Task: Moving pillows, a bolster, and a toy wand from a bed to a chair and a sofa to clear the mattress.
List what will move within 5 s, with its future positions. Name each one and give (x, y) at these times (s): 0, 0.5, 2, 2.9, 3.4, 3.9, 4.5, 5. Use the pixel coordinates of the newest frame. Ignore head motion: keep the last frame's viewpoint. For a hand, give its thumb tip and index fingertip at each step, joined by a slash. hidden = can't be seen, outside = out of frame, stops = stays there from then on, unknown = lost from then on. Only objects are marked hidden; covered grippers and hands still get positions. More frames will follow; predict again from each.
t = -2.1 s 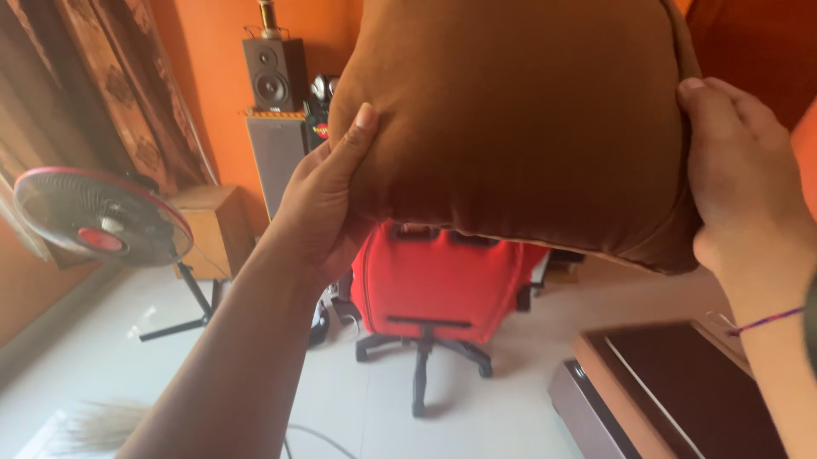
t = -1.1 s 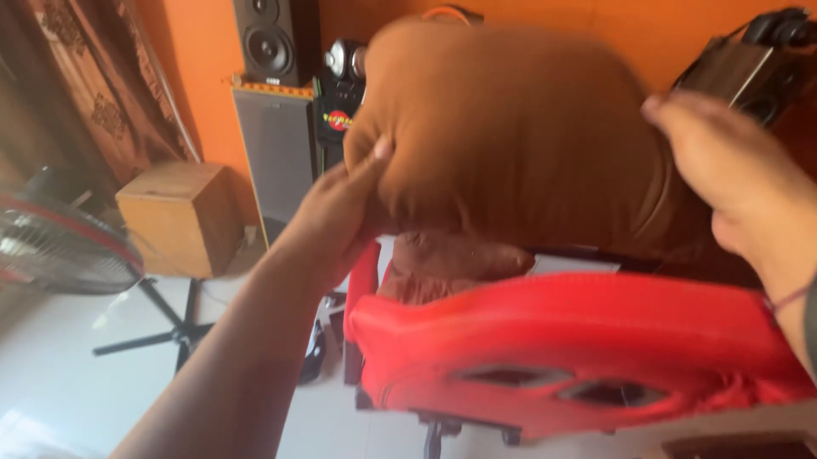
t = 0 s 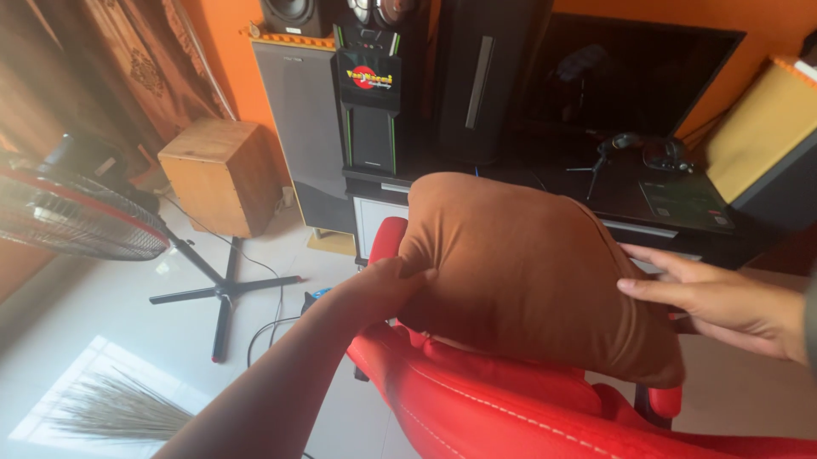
brown square pillow: (530, 274) (517, 289) hidden hidden hidden hidden hidden hidden
left hand: (433, 275)/(408, 287) (420, 307)/(411, 299) unknown

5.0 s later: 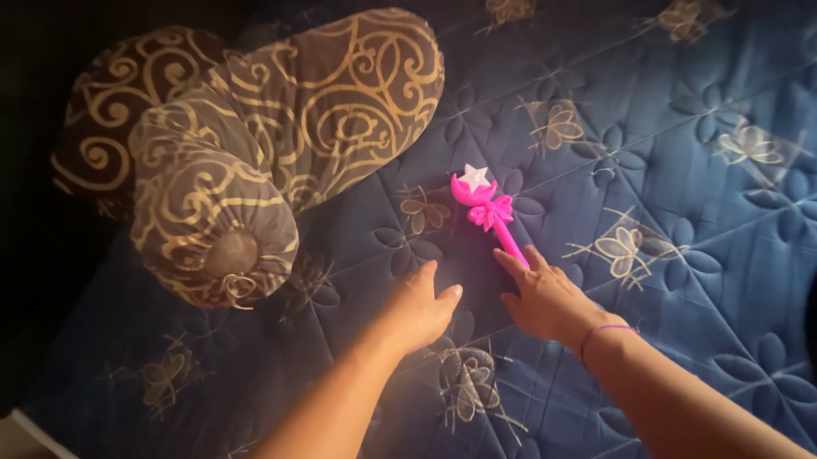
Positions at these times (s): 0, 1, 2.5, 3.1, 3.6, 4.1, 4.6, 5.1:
pink toy wand: (500, 229) (514, 250) hidden hidden hidden hidden hidden hidden
right hand: (505, 298)/(497, 245) (514, 301)/(516, 273) unknown

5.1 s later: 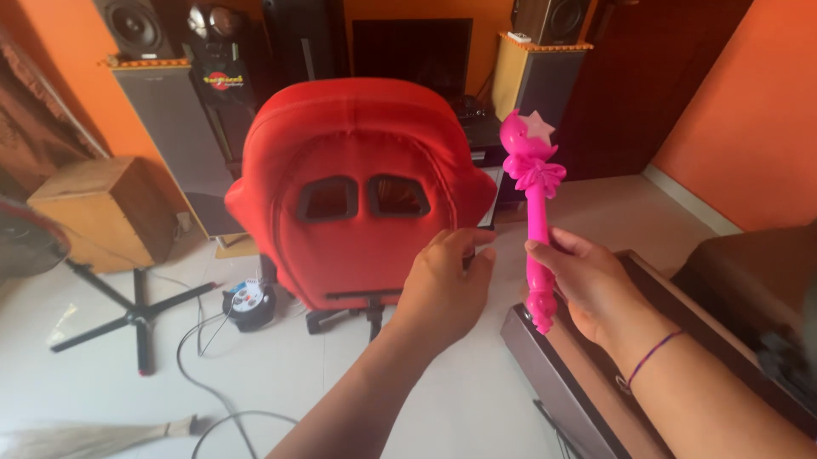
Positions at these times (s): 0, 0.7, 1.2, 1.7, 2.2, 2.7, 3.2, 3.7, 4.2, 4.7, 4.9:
pink toy wand: (536, 219) (471, 102) (385, 68) (361, 105) (313, 85) (339, 45) hidden hidden hidden hidden hidden
left hand: (490, 258)/(487, 242) (558, 148)/(534, 98) unknown
right hand: (527, 247)/(520, 250) (481, 140)/(481, 129) (381, 120)/(377, 119) (362, 148)/(357, 142) (370, 140)/(367, 134) (310, 49)/(301, 52) (153, 172)/(108, 168) unknown

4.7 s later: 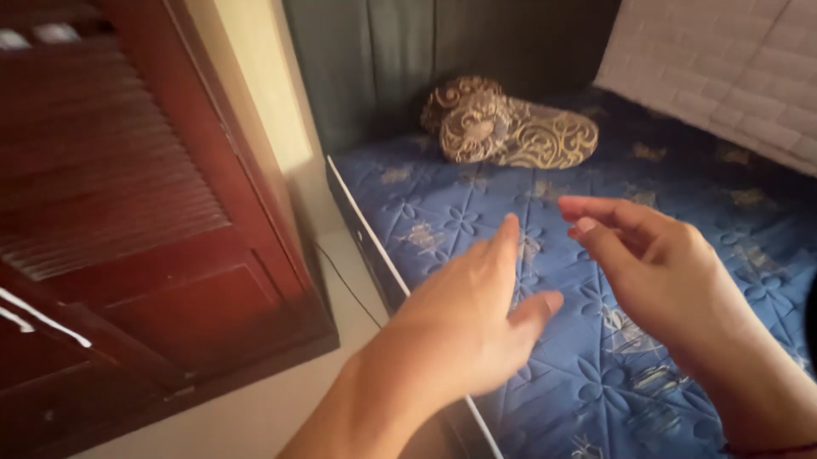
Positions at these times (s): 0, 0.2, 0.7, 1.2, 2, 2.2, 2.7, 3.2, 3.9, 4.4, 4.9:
long gray-brown bolster with gold swirls: (513, 133) (513, 133) (513, 133) (513, 133) (506, 133) (507, 143) (504, 153) (480, 158) (478, 180) (491, 185) (506, 218)
left hand: (557, 300)/(500, 217) (507, 205)/(476, 154) (472, 87)/(459, 63) (462, 61)/(460, 39) (462, 77)/(461, 67) (460, 88)/(459, 77) (460, 92)/(453, 86) (461, 93)/(455, 116) (461, 100)/(451, 108) (460, 83)/(451, 88) (449, 89)/(453, 91)
right hand: (581, 224)/(568, 209) (535, 152)/(530, 142) (492, 66)/(489, 62) (470, 51)/(473, 50) (469, 85)/(484, 72) (466, 98)/(486, 84) (471, 111)/(487, 114) (437, 86)/(441, 89) (460, 91)/(465, 99) (500, 70)/(525, 101) (518, 137)/(517, 150)

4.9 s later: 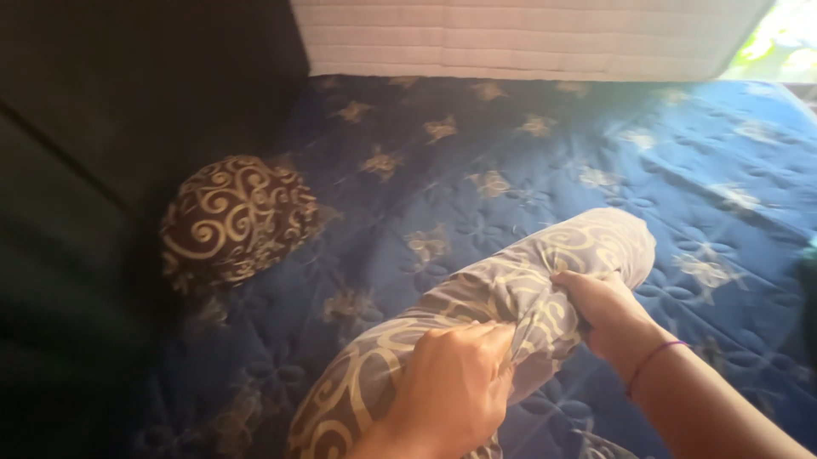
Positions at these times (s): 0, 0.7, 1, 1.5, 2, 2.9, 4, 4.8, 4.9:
long gray-brown bolster with gold swirls: (492, 312) outside outside outside hidden hidden hidden hidden hidden
left hand: (512, 356)/(504, 342) outside outside unknown
right hand: (554, 274)/(550, 284) outside outside unknown

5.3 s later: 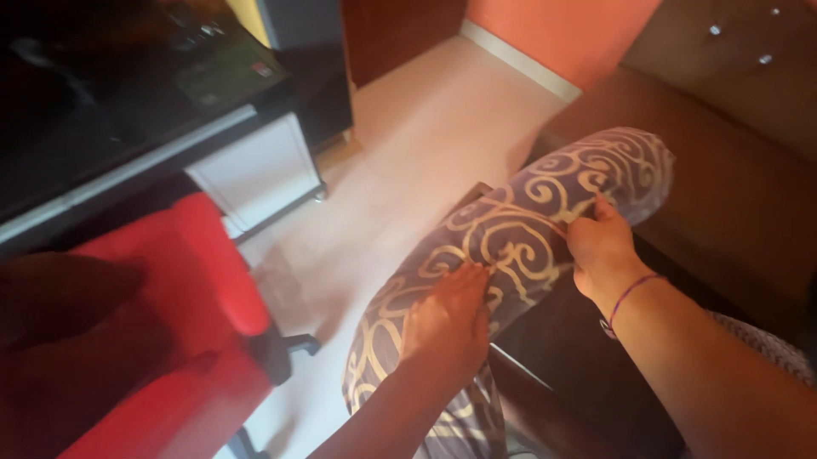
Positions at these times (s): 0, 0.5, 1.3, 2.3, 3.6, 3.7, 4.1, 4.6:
long gray-brown bolster with gold swirls: (495, 261) (529, 224) (525, 255) (612, 456) hidden hidden hidden hidden
left hand: (481, 307)/(487, 270) (533, 269)/(526, 231) (526, 359)/(514, 320) outside unknown
right hand: (569, 224)/(580, 191) (619, 217)/(625, 189) (606, 247)/(598, 234) outside unknown

